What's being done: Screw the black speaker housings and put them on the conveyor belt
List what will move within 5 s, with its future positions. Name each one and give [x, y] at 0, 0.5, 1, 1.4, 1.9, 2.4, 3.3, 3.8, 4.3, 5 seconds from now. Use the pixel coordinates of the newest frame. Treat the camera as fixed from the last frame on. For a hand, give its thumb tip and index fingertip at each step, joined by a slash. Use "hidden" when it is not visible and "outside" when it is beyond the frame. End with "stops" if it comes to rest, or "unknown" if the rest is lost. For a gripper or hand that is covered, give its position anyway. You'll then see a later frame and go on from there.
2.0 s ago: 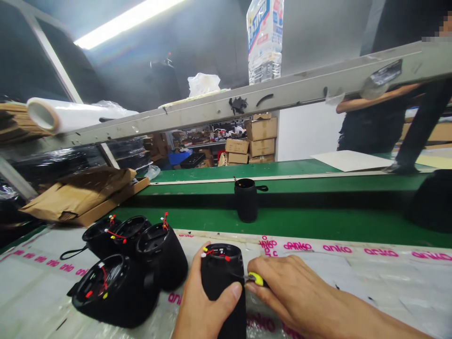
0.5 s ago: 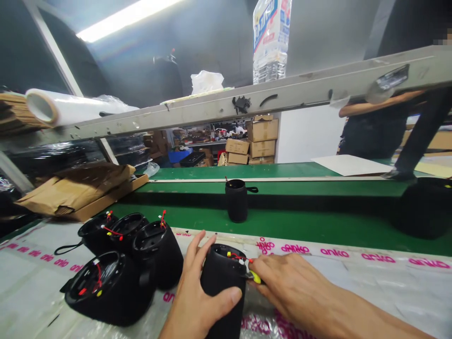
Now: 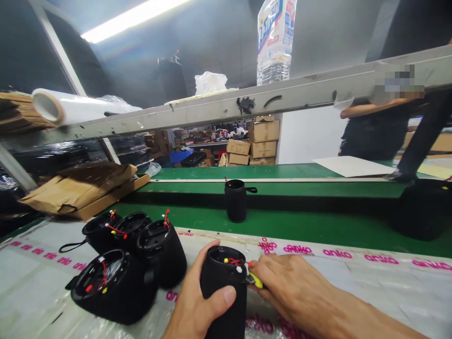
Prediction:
yellow and black utility knife: [256, 281] [259, 283] [256, 296] [257, 294] [254, 290] [250, 286] [254, 286] [254, 289] [259, 286] [244, 292]
black speaker housing: [224, 287] [221, 290] [220, 295] [223, 292] [221, 287] [217, 283] [221, 286] [224, 286] [224, 287] [214, 287]
left hand: [232, 288]/[218, 243] [222, 287]/[215, 249] [233, 294]/[214, 249] [235, 290]/[212, 251] [233, 286]/[210, 250] [226, 281]/[205, 250] [229, 288]/[206, 251] [236, 288]/[209, 251] [221, 275]/[216, 247] [225, 280]/[197, 249]
right hand: [257, 283]/[258, 286] [258, 289]/[262, 296] [262, 296]/[259, 301] [278, 300]/[270, 307] [267, 293]/[257, 291] [264, 290]/[251, 284] [263, 289]/[257, 284] [262, 293]/[257, 285] [250, 292]/[252, 285] [244, 297]/[247, 300]

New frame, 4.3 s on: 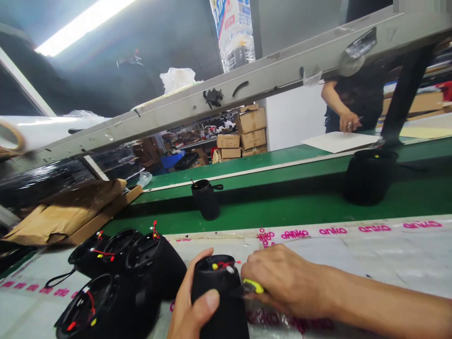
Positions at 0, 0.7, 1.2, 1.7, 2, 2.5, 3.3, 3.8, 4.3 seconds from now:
yellow and black utility knife: [254, 286] [241, 294] [242, 293] [237, 294] [244, 292] [236, 293] [254, 288] [244, 285] [241, 293]
black speaker housing: [219, 294] [210, 293] [209, 291] [207, 291] [207, 295] [208, 296] [224, 292] [217, 296] [205, 306]
left hand: [212, 284]/[210, 251] [217, 288]/[189, 258] [217, 284]/[188, 263] [216, 282]/[185, 263] [206, 282]/[186, 263] [210, 284]/[186, 263] [230, 292]/[208, 253] [220, 285]/[203, 256] [200, 291]/[184, 261]
right hand: [243, 296]/[247, 285] [242, 298]/[245, 302] [244, 295]/[249, 300] [243, 292]/[242, 293] [238, 295]/[239, 298] [239, 296]/[240, 297] [271, 287]/[254, 285] [246, 292]/[245, 290] [237, 298]/[241, 300]

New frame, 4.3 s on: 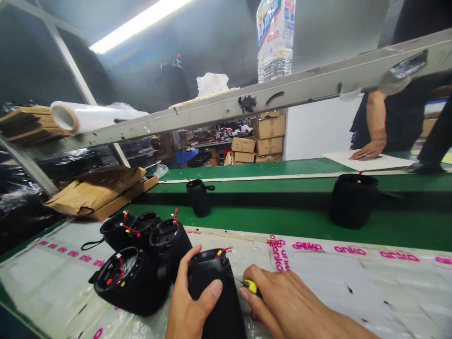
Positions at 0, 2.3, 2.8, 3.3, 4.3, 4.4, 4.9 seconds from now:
yellow and black utility knife: [251, 286] [194, 198] [189, 192] [279, 247] [290, 278] [291, 279] [294, 279]
black speaker housing: [215, 292] hidden hidden [165, 282] stops
black speaker housing: [198, 198] [177, 202] [183, 201] [236, 276] [261, 278] [261, 278] [265, 273]
right hand: [247, 290]/[250, 293] [189, 204]/[190, 203] [186, 198]/[189, 193] [263, 268]/[270, 264] [306, 282]/[289, 278] [309, 282]/[290, 276] [325, 287]/[301, 281]

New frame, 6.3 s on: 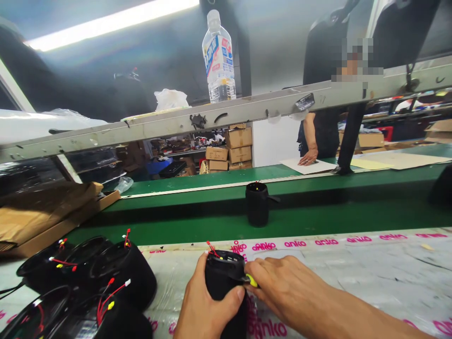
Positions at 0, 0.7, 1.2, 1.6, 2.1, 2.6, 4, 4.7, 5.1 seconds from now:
yellow and black utility knife: [251, 281] [258, 286] [255, 282] [266, 267] [251, 285] [251, 288] [250, 281] stops
left hand: [239, 281]/[217, 250] [237, 286]/[219, 255] [239, 285]/[221, 250] [228, 284]/[231, 259] [234, 287]/[220, 253] [231, 288]/[211, 254] [230, 280]/[212, 248] [226, 287]/[209, 246] [228, 288]/[211, 247]
right hand: [253, 287]/[256, 286] [272, 289]/[260, 294] [259, 286]/[260, 287] [260, 273]/[254, 269] [251, 294]/[252, 293] [253, 291]/[253, 293] [248, 289]/[250, 287] [253, 293]/[251, 296] [246, 291]/[250, 289]

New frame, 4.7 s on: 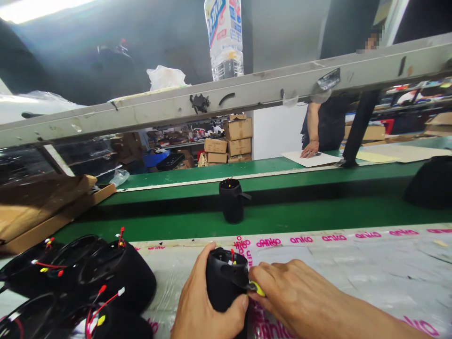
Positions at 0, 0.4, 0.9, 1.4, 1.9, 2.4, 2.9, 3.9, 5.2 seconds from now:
yellow and black utility knife: [257, 288] [258, 287] [257, 284] [258, 276] [256, 279] [248, 289] [251, 287] [243, 280] [227, 284]
black speaker housing: [227, 285] [227, 285] [231, 283] [221, 288] [213, 291] [212, 286] [214, 284] [211, 279] [198, 280]
left hand: [232, 291]/[211, 245] [236, 294]/[214, 246] [237, 290]/[217, 244] [231, 288]/[201, 242] [223, 290]/[209, 249] [227, 284]/[205, 245] [224, 282]/[202, 245] [223, 276]/[200, 244] [208, 275]/[189, 246]
right hand: [262, 297]/[262, 303] [254, 295]/[260, 294] [263, 290]/[262, 293] [250, 280]/[241, 255] [251, 286]/[245, 278] [265, 288]/[257, 299] [279, 288]/[259, 290] [258, 275]/[250, 279] [237, 292]/[232, 290]

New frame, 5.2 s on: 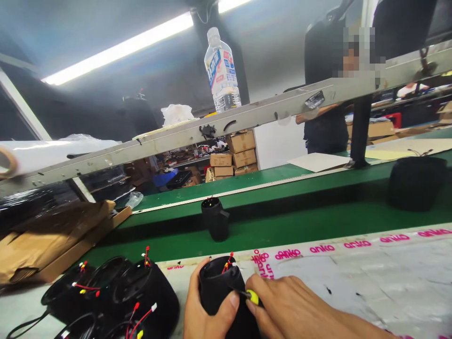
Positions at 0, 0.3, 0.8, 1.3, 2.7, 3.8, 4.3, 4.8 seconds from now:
yellow and black utility knife: [253, 297] [253, 297] hidden hidden [273, 278] [275, 283] [269, 296] [272, 294]
black speaker housing: [224, 294] [223, 295] [227, 294] [226, 293] [243, 296] [237, 313] [244, 315] [246, 315]
left hand: [233, 287]/[210, 261] [233, 286]/[208, 262] [236, 288]/[208, 262] [233, 283]/[208, 261] [234, 293]/[218, 258] [241, 294]/[229, 267] [247, 306]/[232, 268] [249, 308]/[232, 269]

